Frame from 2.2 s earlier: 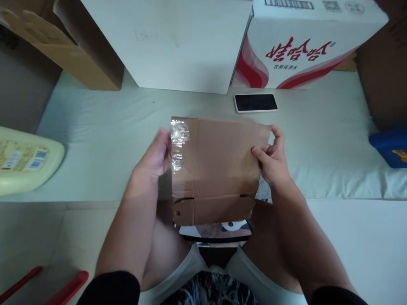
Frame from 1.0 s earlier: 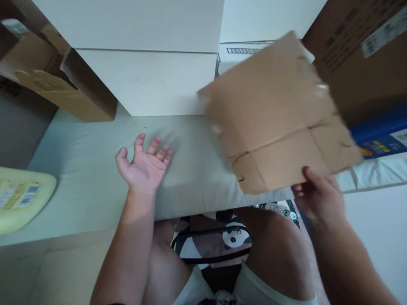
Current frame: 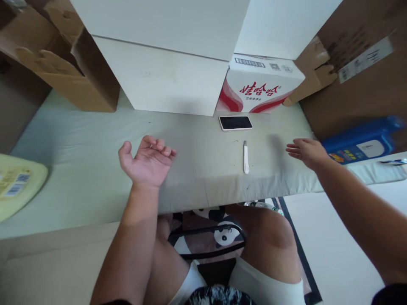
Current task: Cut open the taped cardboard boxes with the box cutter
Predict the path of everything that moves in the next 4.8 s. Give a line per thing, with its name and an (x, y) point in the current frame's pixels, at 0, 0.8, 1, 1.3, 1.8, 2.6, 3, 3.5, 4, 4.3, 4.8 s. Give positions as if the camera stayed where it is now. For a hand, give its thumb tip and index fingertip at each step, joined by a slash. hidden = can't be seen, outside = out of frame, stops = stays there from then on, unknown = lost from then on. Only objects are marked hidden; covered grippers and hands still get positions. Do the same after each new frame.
small taped brown cardboard box: (70, 68) (70, 68) (70, 68) (70, 68) (86, 91) (201, 159) (208, 160) (207, 159) (200, 150) (194, 157) (195, 148)
left hand: (124, 137)/(149, 144) (120, 134)/(145, 148) (105, 142)/(125, 153) (52, 157)/(68, 162) (7, 166)/(56, 169) (97, 148)/(152, 153) (164, 132)/(167, 136) (172, 137)/(179, 136) (154, 135)/(159, 132) (148, 136)/(149, 135) unknown

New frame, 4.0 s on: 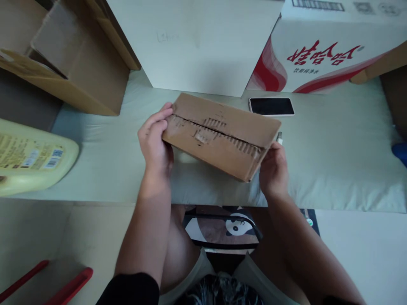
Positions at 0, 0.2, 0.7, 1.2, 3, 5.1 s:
small taped brown cardboard box: (219, 138) (211, 146) (214, 136) (246, 124) (221, 139) (222, 137)
left hand: (165, 117)/(171, 114) (159, 118)/(160, 117) unknown
right hand: (276, 154)/(262, 144) (266, 161)/(251, 145) (242, 178)/(250, 148) (271, 157)/(270, 132) (256, 162)/(242, 139) unknown

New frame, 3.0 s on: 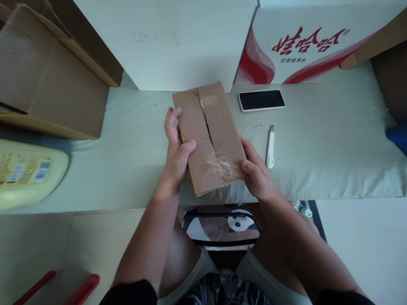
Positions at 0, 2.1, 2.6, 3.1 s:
white box cutter: (270, 147) hidden (280, 190) (275, 189)

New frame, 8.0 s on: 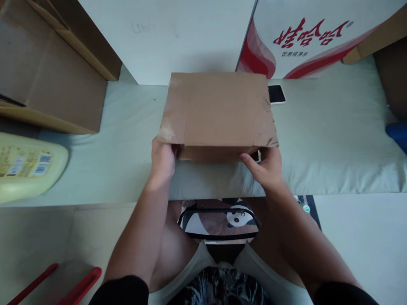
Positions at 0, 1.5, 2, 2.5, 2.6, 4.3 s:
small taped brown cardboard box: (218, 114) (215, 160) (223, 171) (212, 93) (217, 106) hidden
right hand: (240, 152)/(250, 138) (282, 151)/(262, 157) (267, 140)/(283, 130) (318, 136)/(294, 138) (275, 156)/(270, 159) unknown

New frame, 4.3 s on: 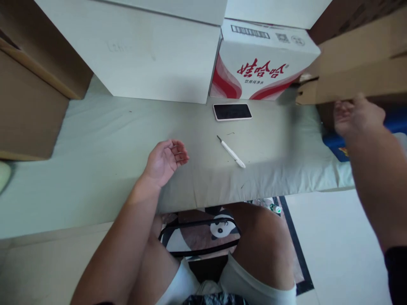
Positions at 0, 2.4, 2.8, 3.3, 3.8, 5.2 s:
small taped brown cardboard box: (27, 108) (160, 170) (191, 152) (189, 156) (188, 154) (175, 118)
left hand: (173, 140)/(179, 146) (36, 160)/(100, 149) (123, 136)/(143, 133) (149, 135)/(150, 123) (150, 135)/(157, 128) unknown

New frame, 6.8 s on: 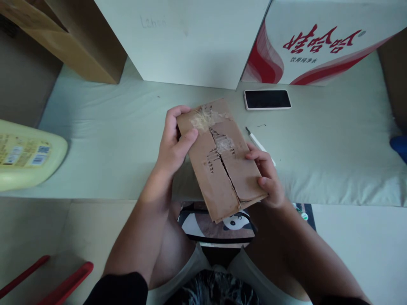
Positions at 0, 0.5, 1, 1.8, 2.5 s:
small taped brown cardboard box: (221, 158) (224, 164) (220, 183) (224, 167) (208, 129)
left hand: (198, 130)/(190, 111) (201, 131)/(208, 129) (198, 143)/(193, 140) (186, 138)/(193, 113) (170, 122)/(155, 121)
right hand: (257, 182)/(246, 160) (255, 185)/(244, 164) (260, 192)/(244, 176) unknown

